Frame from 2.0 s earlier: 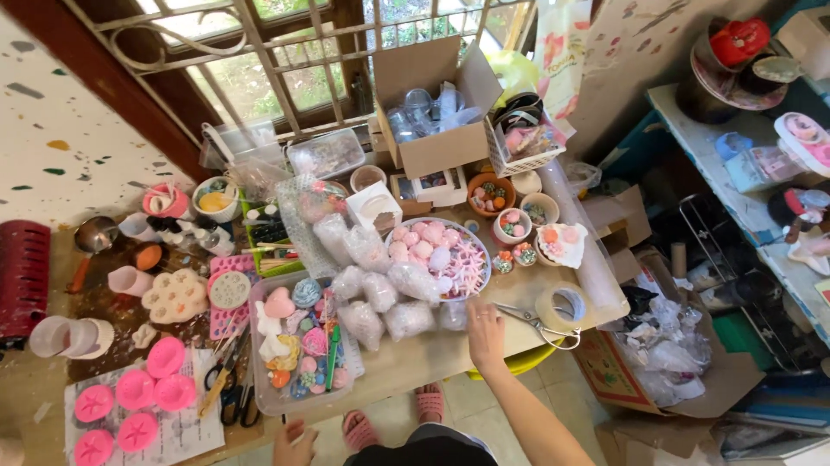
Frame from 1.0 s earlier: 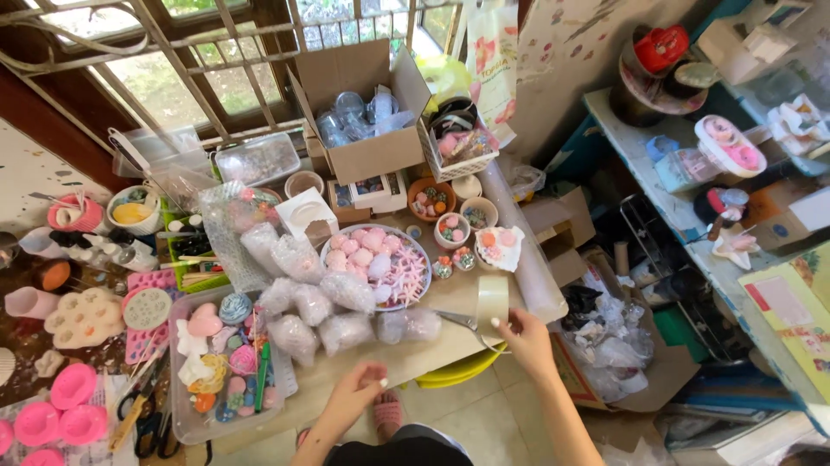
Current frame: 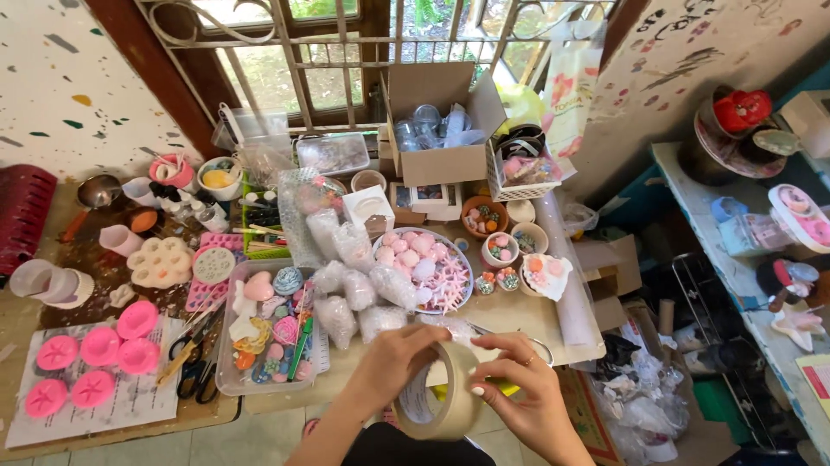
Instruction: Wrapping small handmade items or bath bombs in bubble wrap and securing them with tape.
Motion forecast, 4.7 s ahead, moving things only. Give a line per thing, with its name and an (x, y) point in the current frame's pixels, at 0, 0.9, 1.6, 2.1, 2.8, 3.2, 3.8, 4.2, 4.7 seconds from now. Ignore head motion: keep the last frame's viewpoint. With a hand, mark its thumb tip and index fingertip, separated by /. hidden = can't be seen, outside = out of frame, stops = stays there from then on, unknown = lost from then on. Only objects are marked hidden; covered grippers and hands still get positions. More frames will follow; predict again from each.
roll of clear packing tape: (436, 392) outside outside outside outside outside outside outside outside
silver metal scissors: (511, 340) (511, 340) (511, 340) (511, 340) (511, 340) (511, 340) (511, 340) (509, 347) (481, 445)
left hand: (436, 353)/(444, 335) (406, 449)/(414, 429) outside outside/(355, 460) outside (347, 453)/outside (350, 448)/(333, 441) (347, 453)/(349, 445) (350, 434)/(353, 435)
right hand: (475, 390)/(478, 375) (440, 456)/(446, 453) outside outside (377, 398)/(376, 391) (333, 379)/(332, 376) (392, 381)/(393, 372) (531, 358)/(526, 343) (476, 460)/(481, 436)

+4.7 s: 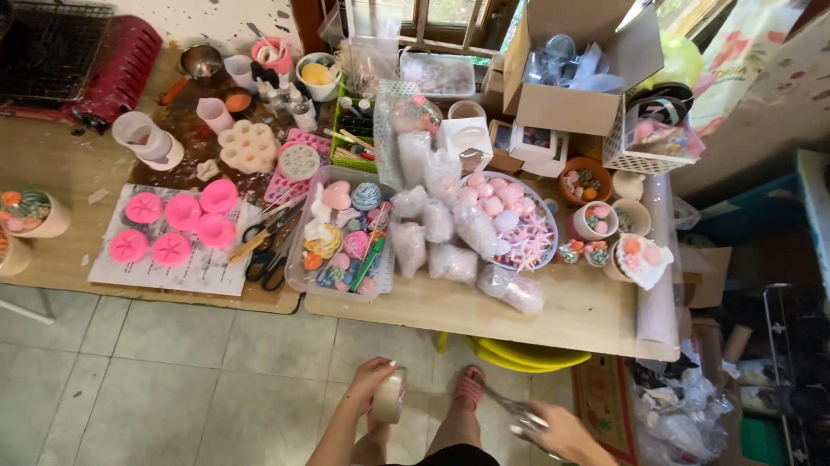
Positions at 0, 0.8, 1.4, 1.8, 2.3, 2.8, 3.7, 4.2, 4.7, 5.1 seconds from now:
roll of clear packing tape: (388, 395) (379, 400) (413, 400) (432, 388) (423, 388) (421, 387) (417, 383) (419, 385) (388, 409) (406, 418)
silver metal scissors: (521, 416) (439, 382) (459, 363) (476, 345) (469, 320) (441, 292) (484, 365) (471, 367) (477, 376) (490, 402)
left hand: (395, 363)/(396, 365) (392, 376)/(390, 376) (424, 388)/(427, 373) (435, 415)/(412, 352) (426, 391)/(408, 361) (427, 372)/(417, 354) (428, 363)/(428, 355) (427, 365)/(428, 359) (406, 391)/(406, 382) (412, 408)/(418, 385)
right hand: (514, 428)/(522, 407) (443, 400)/(453, 389) (438, 377)/(451, 371) (451, 364)/(464, 356) (453, 331)/(459, 326) (442, 306)/(450, 301) (486, 381)/(493, 366) (477, 377)/(480, 371) (479, 392)/(478, 370) (475, 411)/(489, 404)

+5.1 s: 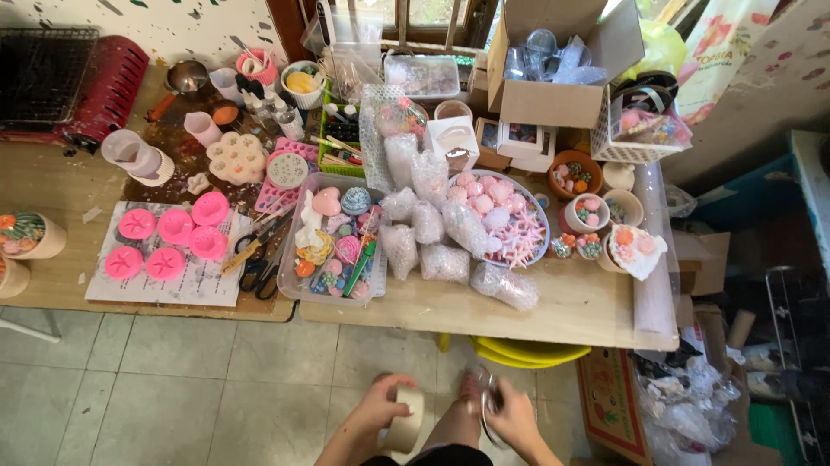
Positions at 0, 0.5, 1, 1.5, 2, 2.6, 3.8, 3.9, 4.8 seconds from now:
roll of clear packing tape: (403, 419) (429, 416) (442, 394) (444, 402) (445, 389) (444, 388) (424, 408) (423, 414) (475, 399)
silver metal scissors: (488, 399) (466, 368) (483, 376) (494, 361) (457, 296) (465, 311) (502, 379) (509, 388) (503, 373)
left hand: (409, 409)/(415, 386) (438, 408)/(442, 373) (445, 399)/(432, 362) (450, 392)/(435, 366) (452, 369)/(438, 358) (451, 367)/(444, 353) (442, 382)/(440, 376) (435, 392)/(436, 382) (477, 428)/(461, 370)
right hand: (472, 409)/(486, 401) (451, 391)/(462, 380) (470, 383)/(475, 379) (480, 364)/(483, 356) (465, 308)/(469, 299) (474, 320)/(478, 303) (506, 401)/(518, 386) (502, 406)/(515, 388) (498, 385)/(502, 377)

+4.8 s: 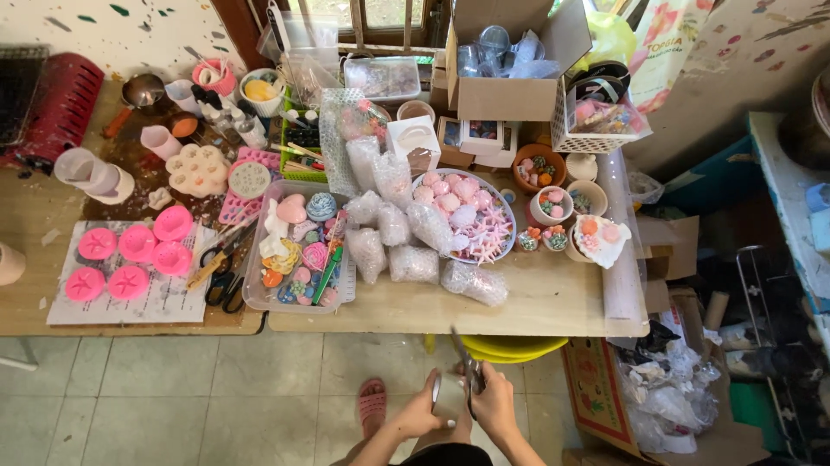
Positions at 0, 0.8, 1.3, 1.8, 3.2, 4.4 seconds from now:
roll of clear packing tape: (447, 396) (452, 390) (450, 389) (451, 388) (461, 412) (482, 424)
silver metal scissors: (468, 368) (445, 301) (483, 334) (501, 364) (514, 364) (524, 374)
left hand: (450, 425)/(434, 368) (457, 385)/(440, 359) (452, 378)/(443, 358) (452, 378)/(445, 358) (469, 414)/(468, 384) (477, 417)/(460, 376)
right hand: (464, 380)/(467, 372) (458, 312)/(462, 305) (481, 348)/(494, 328) (503, 381)/(514, 368) (487, 388)/(503, 382) (528, 374)/(527, 365)

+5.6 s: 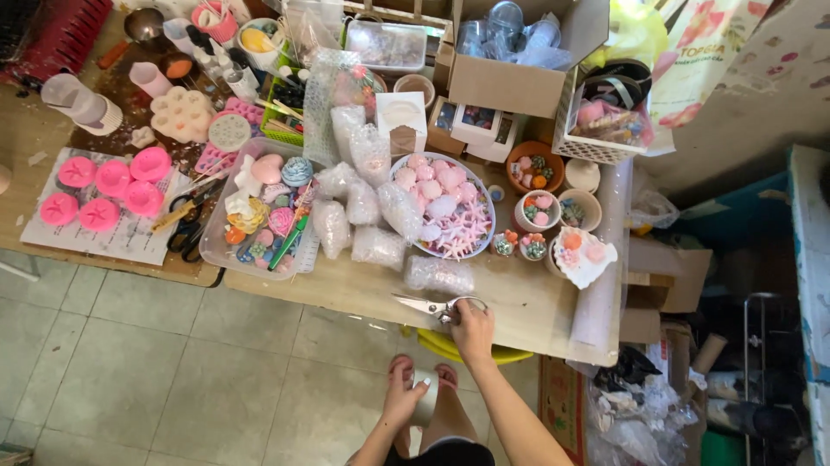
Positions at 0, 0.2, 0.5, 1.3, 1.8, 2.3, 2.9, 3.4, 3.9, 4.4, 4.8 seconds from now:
roll of clear packing tape: (423, 397) (421, 394) (419, 393) (410, 395) (438, 413) (467, 396) (466, 401) (457, 399) stops
silver metal scissors: (441, 308) (467, 337) (495, 386) (474, 386) (479, 381) (506, 367) (515, 365) (478, 312) (466, 317) (531, 376) (516, 392)
left hand: (426, 379)/(412, 358) (427, 381)/(422, 361) (426, 380)/(428, 366) (420, 380)/(421, 367) (446, 409)/(454, 385) (469, 423)/(457, 358) (470, 406)/(450, 370) (466, 387)/(452, 365) (463, 376)/(453, 364) (463, 378)/(464, 370) (463, 379)/(465, 374)
right hand: (451, 314)/(456, 310) (465, 353)/(475, 333) (484, 399)/(503, 394) (473, 407)/(485, 388) (466, 396)/(471, 388) (488, 381)/(496, 375) (499, 368)/(510, 365) (485, 327)/(487, 320) (475, 323)/(481, 318) (529, 393)/(540, 386) (513, 408)/(522, 399)

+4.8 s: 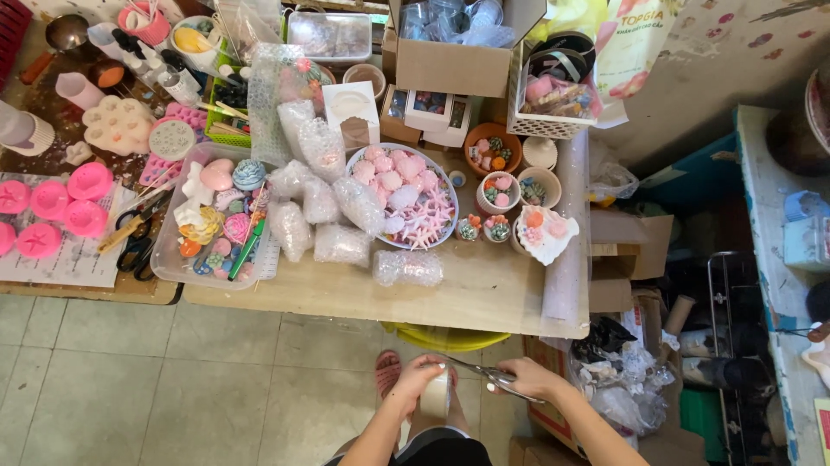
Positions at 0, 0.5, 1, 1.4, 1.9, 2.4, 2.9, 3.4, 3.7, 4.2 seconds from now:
roll of clear packing tape: (434, 392) (430, 394) (394, 415) (364, 433) outside outside (450, 429) (519, 303) (523, 296) (510, 299)
silver metal scissors: (493, 375) (487, 372) (516, 347) (495, 301) (510, 344) stops
bubble-wrapped bundle: (407, 268) (407, 268) (407, 268) (407, 268) (407, 268) (407, 268) (407, 268) (407, 268) (407, 268) (390, 276)
left hand: (442, 369)/(444, 363) (440, 367)/(442, 364) (407, 401)/(411, 395) (370, 416)/(379, 390) (414, 452)/(422, 416) (431, 441)/(384, 358) (454, 452)/(416, 365) (375, 405)/(347, 372) (315, 410)/(298, 391) (282, 356)/(281, 334)
right hand: (491, 392)/(500, 381) (490, 391)/(499, 377) (510, 354)/(519, 349) (491, 318)/(513, 315) (422, 413)/(417, 384) (437, 424)/(433, 419) (458, 398)/(466, 379) (486, 315)/(500, 313) (492, 310)/(502, 282) (398, 292)/(393, 260)

